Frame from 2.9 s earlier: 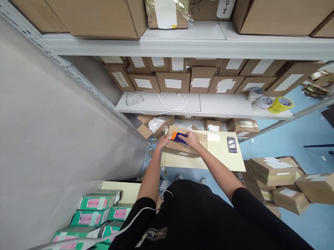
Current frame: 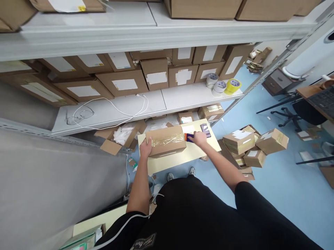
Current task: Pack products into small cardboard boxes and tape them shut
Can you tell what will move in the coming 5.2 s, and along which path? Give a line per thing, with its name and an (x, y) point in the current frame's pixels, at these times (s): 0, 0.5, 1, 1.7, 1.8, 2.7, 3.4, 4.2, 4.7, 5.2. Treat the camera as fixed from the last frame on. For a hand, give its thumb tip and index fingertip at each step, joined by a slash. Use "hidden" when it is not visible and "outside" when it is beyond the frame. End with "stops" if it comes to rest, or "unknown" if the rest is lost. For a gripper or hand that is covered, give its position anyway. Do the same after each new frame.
brown cardboard box: (166, 141) (164, 140) (167, 142) (174, 142) stops
orange and blue tape dispenser: (190, 138) (196, 143) (201, 148) stops
white adhesive label: (188, 128) (188, 128) (188, 128) (188, 128) (188, 128) (188, 129) (198, 129) (202, 133) (207, 135) (210, 135)

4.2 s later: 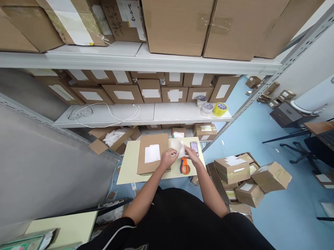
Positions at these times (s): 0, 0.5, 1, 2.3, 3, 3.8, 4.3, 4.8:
white adhesive label: (178, 149) (183, 151) (187, 153) (166, 142) (165, 141) (166, 142) (171, 149) (167, 153)
left hand: (179, 153)/(179, 155) (182, 150)/(183, 146) (184, 150)/(183, 149) (168, 147)/(167, 146) (167, 146)/(165, 144) (167, 147)/(165, 146) (174, 151)/(172, 147) (165, 149)/(169, 151)
right hand: (184, 147)/(182, 149) (189, 153)/(185, 150) (196, 153)/(196, 156) (178, 148)/(178, 147) (175, 150)/(174, 151) (174, 150)/(174, 152) (173, 150)/(174, 152) (171, 151)/(171, 153)

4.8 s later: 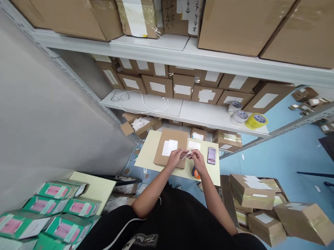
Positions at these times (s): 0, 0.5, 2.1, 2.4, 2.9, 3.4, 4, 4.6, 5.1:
brown cardboard box: (171, 148) (171, 148) (171, 148) (171, 148) (171, 148) (171, 148) (171, 148) (170, 148) (163, 145)
white adhesive label: (186, 153) (166, 145) hidden (112, 134) (163, 142) (171, 147) (170, 148) (168, 147) (148, 141)
left hand: (186, 149)/(188, 152) (164, 144)/(167, 148) unknown
right hand: (191, 153)/(190, 155) (167, 146)/(169, 150) (131, 121)/(136, 121) (127, 137)/(129, 139) (164, 145)/(165, 148) (174, 149)/(176, 145) (173, 151)/(177, 147) (176, 159)/(180, 158) (162, 156)/(171, 151)

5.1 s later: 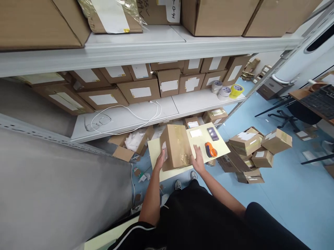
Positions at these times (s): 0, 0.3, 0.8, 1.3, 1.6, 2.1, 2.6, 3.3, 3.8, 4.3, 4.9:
brown cardboard box: (176, 147) (175, 146) (201, 141) (255, 156) (278, 176) (273, 197) (273, 197) (273, 197) (273, 197) (273, 197) hidden
orange and blue tape dispenser: (210, 150) (210, 150) (210, 150) (210, 150) (210, 150) (210, 150) (210, 150) (210, 150) (210, 147) (213, 147) (210, 133)
left hand: (165, 151)/(166, 147) (174, 159)/(168, 149) (204, 156)/(199, 143) (273, 166)/(263, 150) (316, 184)/(304, 169) (328, 165)/(320, 153) unknown
right hand: (190, 154)/(192, 146) (183, 154)/(186, 146) (219, 156)/(222, 147) (296, 179)/(297, 173) (333, 202)/(333, 200) outside (312, 153)/(309, 148) (233, 131)/(230, 126) (212, 148)/(212, 149) (210, 148)/(209, 146) (214, 140)/(212, 135)

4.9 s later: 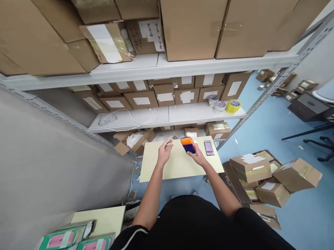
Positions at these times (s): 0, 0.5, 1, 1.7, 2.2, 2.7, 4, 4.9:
orange and blue tape dispenser: (188, 145) (176, 150) (187, 139) (197, 130) (203, 112) hidden hidden hidden
left hand: (172, 144)/(172, 140) (168, 142)/(169, 144) (178, 125)/(181, 129) (197, 110)/(198, 108) (194, 109)/(181, 94) (175, 122)/(169, 116) outside outside
right hand: (188, 153)/(190, 147) (174, 158)/(177, 151) (187, 143)/(188, 140) (199, 132)/(199, 130) (205, 115)/(205, 113) unknown

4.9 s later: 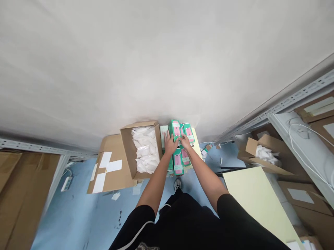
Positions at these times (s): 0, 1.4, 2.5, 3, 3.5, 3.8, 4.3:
green and pink product box: (175, 130) (295, 228) (291, 214) (288, 211) (292, 217) stops
left hand: (178, 139)/(174, 134) (290, 229)/(281, 214) (291, 211)/(293, 206) (284, 206)/(289, 211) (277, 217)/(291, 215) (276, 216)/(288, 213) (275, 214)/(288, 215)
right hand: (179, 136)/(178, 135) (283, 227)/(281, 223) (273, 216)/(277, 212) (277, 214)/(281, 214) (293, 223)/(284, 218) (289, 227)/(287, 226) (276, 213)/(281, 216)

